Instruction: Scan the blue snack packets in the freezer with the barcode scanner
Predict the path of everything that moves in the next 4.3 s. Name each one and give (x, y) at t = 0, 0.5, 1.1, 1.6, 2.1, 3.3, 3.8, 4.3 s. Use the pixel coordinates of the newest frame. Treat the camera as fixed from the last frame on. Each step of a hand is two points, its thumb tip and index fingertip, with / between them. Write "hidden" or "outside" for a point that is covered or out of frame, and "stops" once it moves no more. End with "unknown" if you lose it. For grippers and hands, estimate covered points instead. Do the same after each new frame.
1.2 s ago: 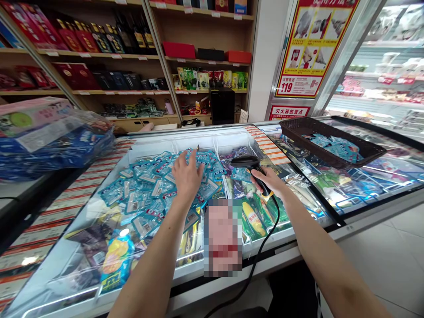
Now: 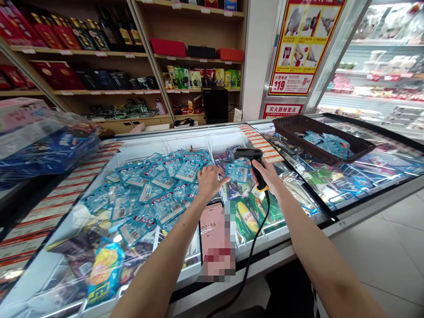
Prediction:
black barcode scanner: (253, 160) (244, 164) (242, 167) (243, 165) (246, 163) (259, 157) (253, 159) (245, 163)
blue snack packet: hidden (209, 162) (208, 164) (205, 161) (236, 171) hidden hidden hidden
left hand: (228, 178)/(223, 175) (202, 163)/(196, 162) (202, 164)/(196, 163) (198, 162)/(192, 159) (168, 162)/(160, 156) (238, 173)/(236, 159) unknown
right hand: (252, 160)/(254, 168) (247, 168)/(250, 177) (244, 175)/(247, 183) (245, 172)/(248, 181) (248, 167)/(249, 173) (257, 157)/(258, 164) (251, 163)/(252, 170) (247, 169)/(249, 179)

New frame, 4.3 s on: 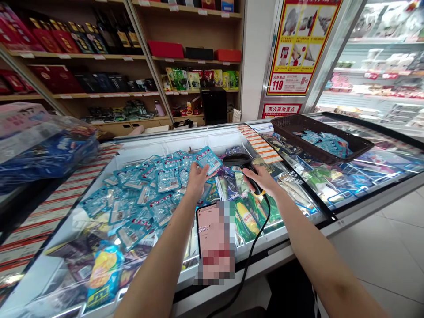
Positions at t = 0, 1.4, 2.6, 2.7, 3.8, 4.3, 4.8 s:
black barcode scanner: (242, 163) (242, 164) (261, 155) (260, 155) (243, 164) (239, 166) (238, 168)
blue snack packet: (209, 161) (197, 161) hidden hidden hidden hidden hidden
left hand: (211, 165)/(203, 166) (194, 162)/(192, 158) (243, 171)/(243, 166) (241, 171)/(238, 166) (203, 165)/(196, 168) stops
right hand: (245, 170)/(247, 179) (244, 170)/(246, 178) (258, 155)/(257, 162) (258, 155)/(257, 162) (244, 170)/(246, 178) (241, 174)/(244, 181) (241, 176)/(243, 183)

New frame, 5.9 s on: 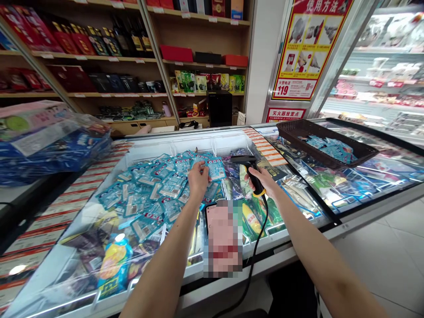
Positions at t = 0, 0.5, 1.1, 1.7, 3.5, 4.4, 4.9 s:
black barcode scanner: (248, 164) (237, 161) (236, 162) (234, 158) (235, 160) (182, 214) (182, 178)
left hand: (208, 167)/(206, 163) (208, 166)/(208, 159) (215, 164)/(213, 168) (219, 170)/(203, 146) (243, 168)/(239, 170) (180, 236)/(188, 220) (188, 195)/(189, 188)
right hand: (249, 168)/(249, 174) (236, 161)/(239, 168) (240, 156)/(243, 170) (232, 171)/(240, 148) (248, 158)/(240, 165) (216, 184)/(221, 167) (213, 174)/(221, 164)

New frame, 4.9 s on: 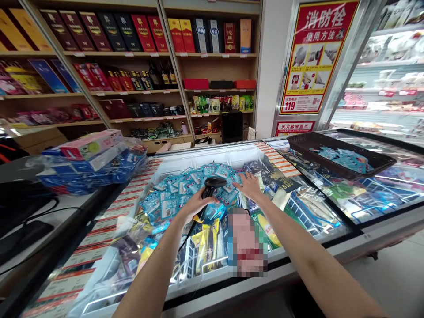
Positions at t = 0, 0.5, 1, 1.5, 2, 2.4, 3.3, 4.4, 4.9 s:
black barcode scanner: (212, 185) (214, 182) (222, 182) (229, 185) (231, 183) (231, 178) (230, 180) (228, 177) (228, 176)
blue snack packet: hidden (248, 180) (249, 173) (250, 173) (249, 173) (250, 171) (249, 171) (263, 172) (266, 172)
left hand: (218, 199)/(216, 194) (219, 195)/(214, 193) (226, 192)/(221, 194) (231, 197)/(227, 197) (234, 194)/(230, 195) (237, 188)/(232, 190) (233, 190)/(228, 193) (232, 187)/(228, 188) (233, 185)/(229, 186)
right hand: (234, 183)/(240, 174) (246, 174)/(250, 173) (257, 170)/(259, 171) (258, 170)/(260, 171) (256, 171)/(259, 171) (257, 170)/(260, 170) (257, 171)/(260, 171) (272, 170)/(273, 168) (238, 187)/(243, 179)

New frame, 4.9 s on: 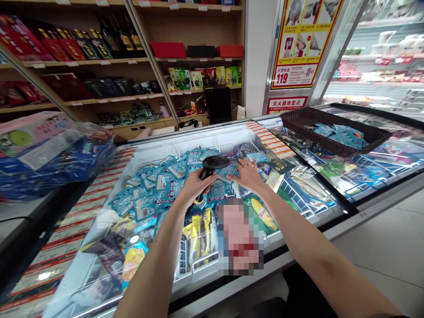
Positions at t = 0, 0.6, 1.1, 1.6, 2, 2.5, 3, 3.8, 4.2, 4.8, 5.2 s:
blue snack packet: (229, 171) (240, 160) (241, 157) (240, 157) (240, 157) (255, 153) (260, 155) stops
blue snack packet: hidden hidden hidden hidden hidden hidden hidden hidden (222, 182) (236, 166) (240, 158)
left hand: (219, 176)/(215, 177) (220, 178)/(216, 179) (221, 181)/(217, 183) (222, 181)/(218, 185) (222, 181)/(217, 186) (220, 180)/(216, 182) (219, 179)/(214, 181) (217, 177)/(213, 179) (214, 176)/(211, 180) (218, 177)/(214, 179) (222, 177)/(218, 179)
right hand: (227, 176)/(232, 166) (243, 157)/(247, 158) (245, 156)/(249, 156) (245, 155)/(249, 156) (245, 155)/(249, 156) (259, 150)/(262, 151) (261, 156)/(268, 147) (245, 162)/(243, 159) (221, 190)/(223, 176) (240, 162)/(243, 161) (242, 162)/(244, 159)

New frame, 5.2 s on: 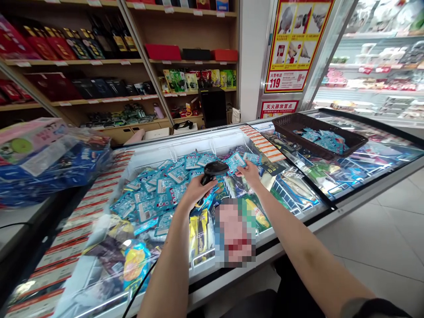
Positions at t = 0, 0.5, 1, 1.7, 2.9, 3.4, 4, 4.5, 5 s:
blue snack packet: (235, 163) (233, 163) (232, 165) (239, 162) (250, 159) (250, 159) (250, 159) (250, 159) hidden
blue snack packet: hidden hidden hidden hidden hidden (224, 173) (231, 168) (231, 168) (240, 160)
right hand: (237, 166)/(239, 163) (235, 167)/(239, 168) (235, 168)/(239, 168) (241, 165)/(246, 158) (223, 173)/(221, 163) (228, 176)/(231, 167) (237, 166)/(238, 162) (237, 165)/(237, 162) (247, 160)/(248, 156)

